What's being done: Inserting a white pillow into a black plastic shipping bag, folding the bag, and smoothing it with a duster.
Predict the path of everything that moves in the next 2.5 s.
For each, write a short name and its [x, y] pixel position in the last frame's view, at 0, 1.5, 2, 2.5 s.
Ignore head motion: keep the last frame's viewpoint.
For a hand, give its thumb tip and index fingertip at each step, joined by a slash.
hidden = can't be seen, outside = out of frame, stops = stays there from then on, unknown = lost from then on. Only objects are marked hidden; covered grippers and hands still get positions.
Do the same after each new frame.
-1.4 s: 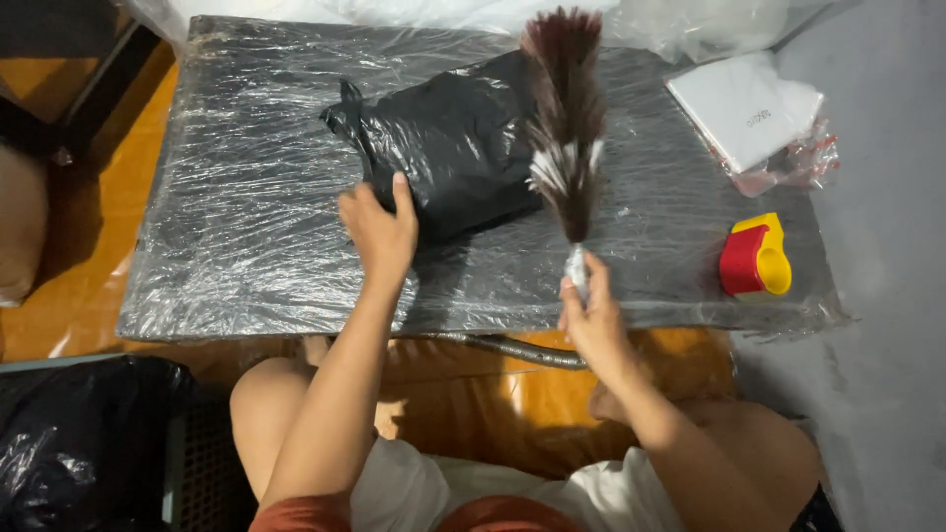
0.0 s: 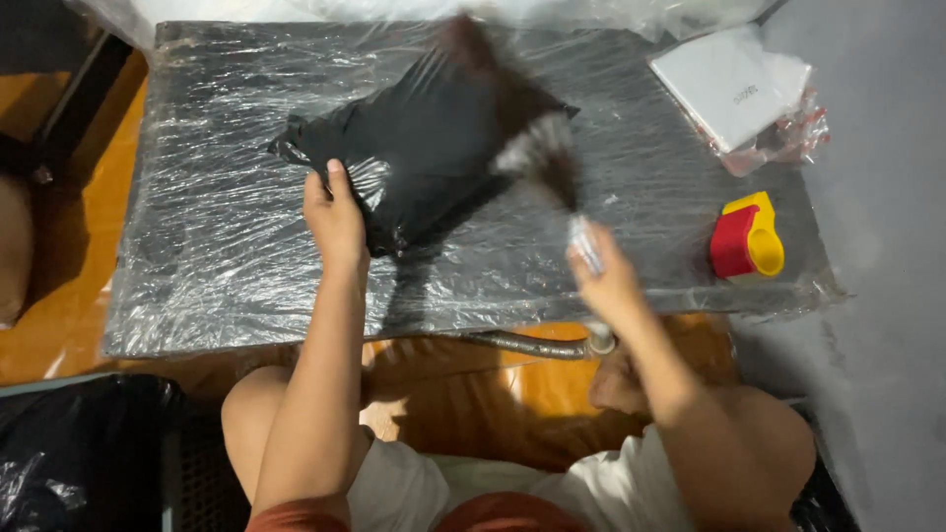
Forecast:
black plastic shipping bag with pillow inside: [421, 148] [314, 255] outside outside
brown feather duster: [529, 140] [623, 155] hidden hidden
left hand: [328, 162]/[341, 177] [196, 169]/[180, 149] unknown
right hand: [570, 254]/[586, 226] [588, 187]/[598, 178] [580, 177]/[589, 172] [568, 198]/[576, 187]

